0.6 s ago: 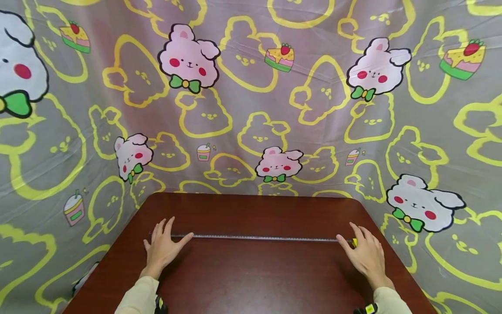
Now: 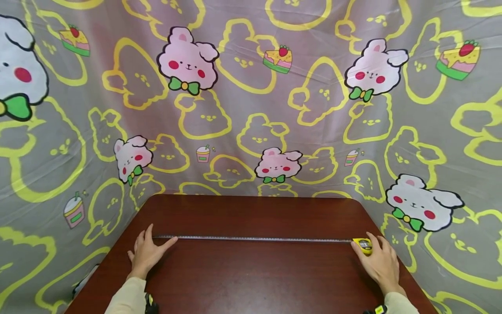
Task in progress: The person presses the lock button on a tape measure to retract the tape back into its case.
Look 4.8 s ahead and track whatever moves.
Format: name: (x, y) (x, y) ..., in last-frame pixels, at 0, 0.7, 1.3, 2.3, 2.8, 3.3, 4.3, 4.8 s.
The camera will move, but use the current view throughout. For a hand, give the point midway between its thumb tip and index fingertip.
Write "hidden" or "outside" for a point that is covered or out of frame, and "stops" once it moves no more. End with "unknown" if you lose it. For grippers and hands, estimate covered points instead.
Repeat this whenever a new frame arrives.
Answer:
yellow tape measure: (363, 246) (363, 246) (363, 246) (364, 244) (366, 243) (368, 237) (373, 225) (375, 219)
left hand: (162, 232) (158, 233) (158, 235) (155, 236) (153, 235) (150, 228) (143, 213) (141, 210)
right hand: (362, 240) (360, 243) (358, 242) (362, 243) (363, 242) (365, 236) (369, 222) (373, 217)

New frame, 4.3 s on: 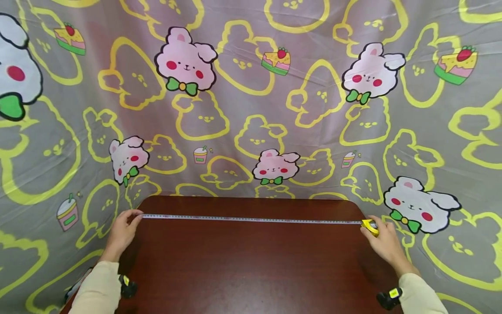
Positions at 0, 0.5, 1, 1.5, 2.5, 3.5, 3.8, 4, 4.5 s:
yellow tape measure: (371, 226) (373, 220) (375, 220) (377, 220) (370, 220) (361, 219) (359, 218) (358, 219) (353, 221)
left hand: (139, 215) (137, 211) (138, 212) (135, 213) (142, 214) (149, 214) (150, 214) (152, 214) (156, 214)
right hand: (367, 223) (370, 219) (373, 218) (375, 217) (369, 218) (360, 216) (357, 216) (357, 216) (351, 219)

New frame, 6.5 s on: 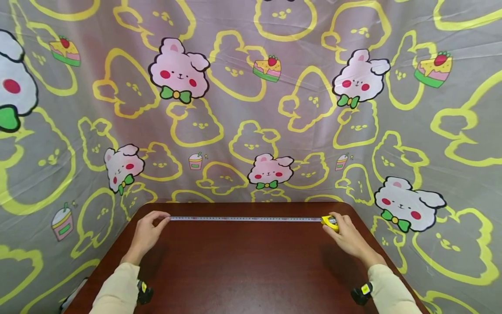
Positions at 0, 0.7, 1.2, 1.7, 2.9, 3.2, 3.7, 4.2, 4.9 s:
yellow tape measure: (330, 222) (325, 223) (321, 224) (318, 224) (306, 224) (304, 224) (302, 225) (299, 224) (294, 225)
left hand: (168, 218) (174, 218) (175, 218) (178, 219) (188, 221) (193, 221) (197, 220) (201, 220) (208, 221)
right hand: (327, 221) (321, 223) (316, 223) (314, 223) (301, 224) (300, 224) (297, 225) (295, 224) (289, 224)

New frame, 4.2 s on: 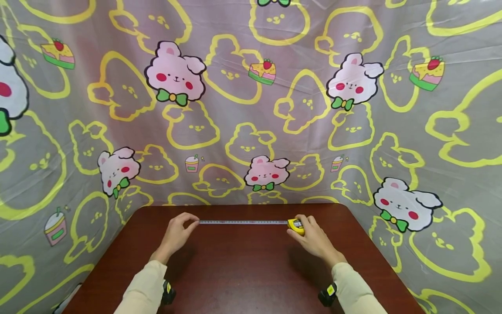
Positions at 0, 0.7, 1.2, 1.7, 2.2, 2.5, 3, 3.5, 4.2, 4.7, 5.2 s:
yellow tape measure: (296, 225) (290, 226) (288, 226) (284, 227) (282, 228) (280, 229) (275, 229) (272, 230) (267, 230) (264, 230) (262, 231)
left hand: (198, 222) (205, 223) (208, 223) (214, 224) (219, 226) (221, 226) (225, 226) (229, 228) (237, 228) (241, 228) (246, 228)
right hand: (291, 225) (286, 225) (283, 226) (280, 227) (278, 228) (275, 228) (271, 229) (267, 230) (262, 230) (259, 231) (257, 231)

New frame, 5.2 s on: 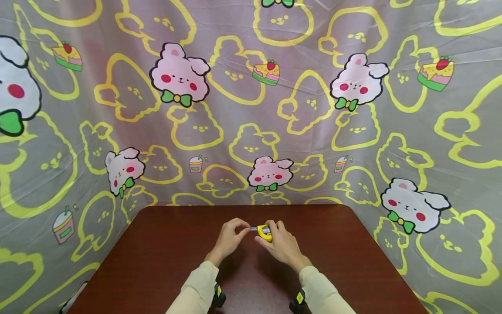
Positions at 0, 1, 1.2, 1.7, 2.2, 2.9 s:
yellow tape measure: (265, 232) (261, 232) (260, 233) (261, 232) (270, 235) (276, 247)
left hand: (250, 229) (252, 229) (253, 229) (250, 228) (239, 229) (234, 233)
right hand: (260, 233) (256, 234) (256, 234) (258, 233) (266, 236) (272, 247)

